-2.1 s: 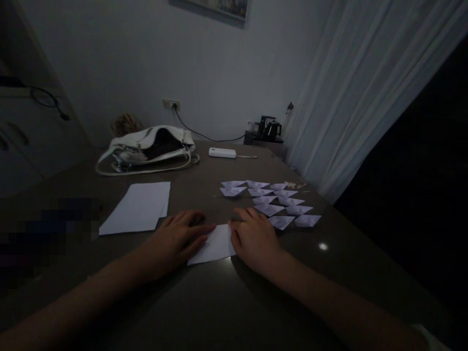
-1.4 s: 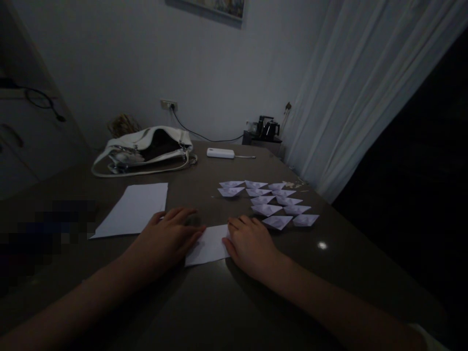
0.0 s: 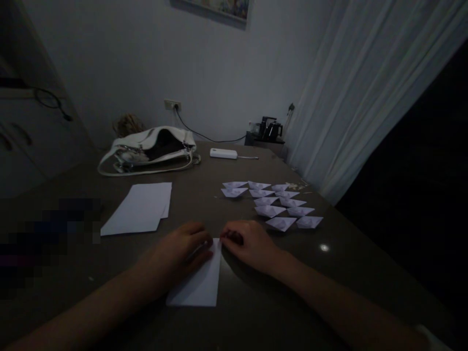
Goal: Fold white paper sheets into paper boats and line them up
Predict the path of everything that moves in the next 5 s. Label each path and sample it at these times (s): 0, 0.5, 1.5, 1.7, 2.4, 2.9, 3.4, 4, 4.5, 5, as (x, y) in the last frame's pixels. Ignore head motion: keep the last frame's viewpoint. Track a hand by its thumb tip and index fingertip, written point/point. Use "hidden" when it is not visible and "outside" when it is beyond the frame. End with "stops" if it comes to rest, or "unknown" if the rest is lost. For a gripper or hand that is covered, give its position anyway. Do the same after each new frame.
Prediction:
folded white paper sheet: (197, 272) (201, 269) (200, 271) (201, 269) (204, 263) (203, 268) (206, 270) (215, 245) (215, 246) (215, 240)
left hand: (208, 249)/(210, 249) (210, 250)/(216, 244) (210, 252)/(215, 245) (213, 253)/(216, 244) (215, 254)/(217, 242) (214, 252)/(216, 242) (213, 253)/(217, 243) (211, 243)/(217, 229) (212, 247)/(215, 233) (220, 256)/(218, 237)
right hand: (223, 242)/(221, 241) (228, 240)/(226, 239) (222, 258)/(221, 255) (226, 246)/(225, 246) (230, 242)/(227, 240) (222, 280)/(226, 275) (219, 295)/(229, 287) (229, 269)/(225, 246) (231, 265)/(224, 251) (229, 243)/(227, 241)

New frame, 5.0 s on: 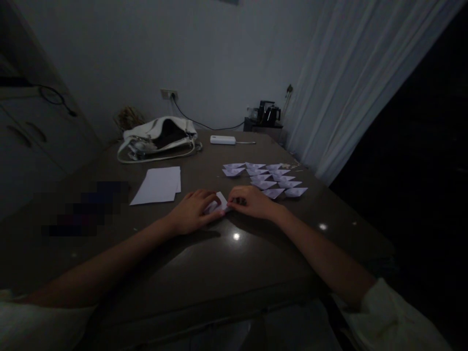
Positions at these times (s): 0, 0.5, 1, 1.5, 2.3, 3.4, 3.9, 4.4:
folded white paper sheet: (219, 204) (221, 206) (218, 201) (218, 205) (223, 208) (222, 208) (217, 212) (213, 216)
left hand: (223, 213)/(221, 203) (221, 208)/(223, 204) (221, 202)/(223, 199) (221, 199)/(221, 189) (222, 199)/(220, 194) (221, 197)/(218, 195) (218, 201)/(218, 194) (215, 204)/(218, 206)
right hand: (230, 205)/(228, 205) (228, 210)/(226, 202) (228, 203)/(229, 199) (224, 204)/(229, 205) (226, 201)/(222, 189) (226, 194)/(226, 196) (225, 199)/(229, 207) (226, 205)/(231, 207)

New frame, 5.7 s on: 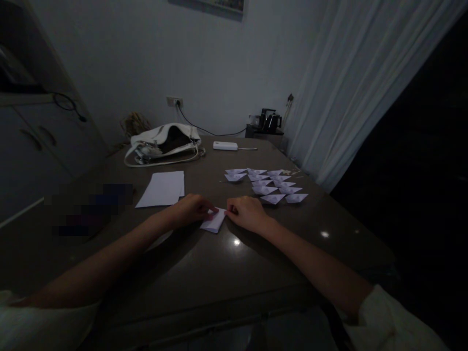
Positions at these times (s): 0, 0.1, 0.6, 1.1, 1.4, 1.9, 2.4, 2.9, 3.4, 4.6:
right hand: (228, 212)/(230, 213) (227, 213)/(229, 214) (218, 241)/(222, 238) (226, 219)/(226, 219) (223, 226)/(224, 226) (223, 228)/(227, 227) (221, 225)/(225, 226) (221, 226)/(224, 226) (226, 214)/(228, 214) (227, 209)/(225, 208)

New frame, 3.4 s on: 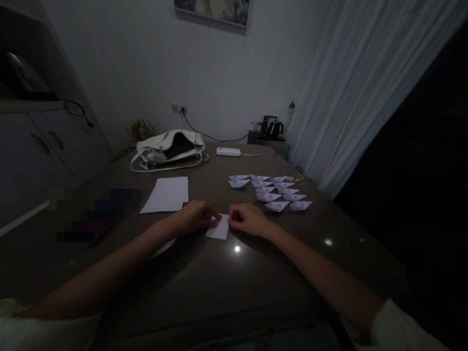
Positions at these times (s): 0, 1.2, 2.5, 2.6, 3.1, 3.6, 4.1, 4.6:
folded white paper sheet: (219, 226) (219, 226) (219, 225) (219, 224) (219, 216) (224, 215) (228, 216) (228, 220)
left hand: (218, 225)/(221, 219) (218, 225)/(220, 219) (221, 242)/(229, 211) (220, 241)/(229, 210) (225, 229)/(233, 199) (229, 235)/(235, 198) (226, 210)/(223, 203) (220, 212)/(222, 208)
right hand: (230, 221)/(232, 221) (231, 215)/(229, 215) (229, 223)/(227, 213) (230, 220)/(228, 212) (229, 210)/(225, 201) (229, 213)/(227, 200) (233, 215)/(226, 198) (229, 212)/(228, 213)

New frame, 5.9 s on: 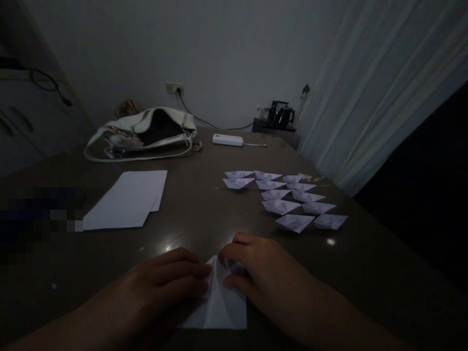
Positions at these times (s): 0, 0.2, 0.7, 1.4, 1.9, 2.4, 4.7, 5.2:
folded white paper sheet: (216, 294) (216, 295) (216, 295) (215, 295) (215, 296) (206, 298) stops
left hand: (196, 294)/(214, 295) (195, 298)/(214, 298) (197, 299)/(215, 300) (194, 298)/(217, 301) (193, 298)/(215, 304) (186, 289)/(205, 285) unknown
right hand: (229, 280)/(218, 272) (230, 279)/(215, 273) (228, 281)/(215, 274) (227, 278)/(213, 273) (228, 279)/(218, 276) (208, 286)/(214, 278) (207, 291)/(215, 273) (206, 292)/(215, 273)

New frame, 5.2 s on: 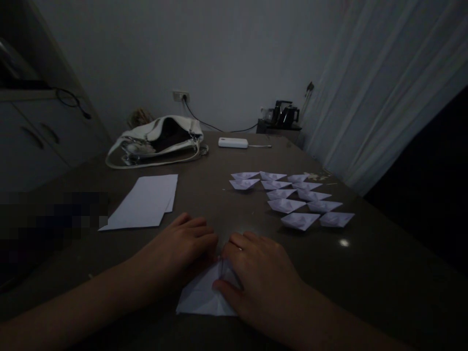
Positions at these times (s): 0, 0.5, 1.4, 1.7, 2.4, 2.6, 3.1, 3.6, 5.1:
folded white paper sheet: (216, 288) (217, 285) (217, 285) (223, 282) (233, 278) (230, 276) (228, 283) stops
left hand: (213, 254)/(209, 261) (220, 247)/(219, 251) (190, 280)/(202, 274) (210, 271)/(218, 277) (212, 301)/(235, 284) (212, 297)/(237, 281) (205, 298)/(235, 278) (207, 298)/(231, 287) (201, 299)/(236, 279)
right hand: (218, 283)/(225, 266) (216, 281)/(225, 245) (218, 284)/(223, 250) (227, 261)/(238, 245) (231, 261)/(231, 243) (228, 263)/(229, 229) (230, 261)/(217, 237) (231, 267)/(217, 265) (233, 269)/(226, 267)

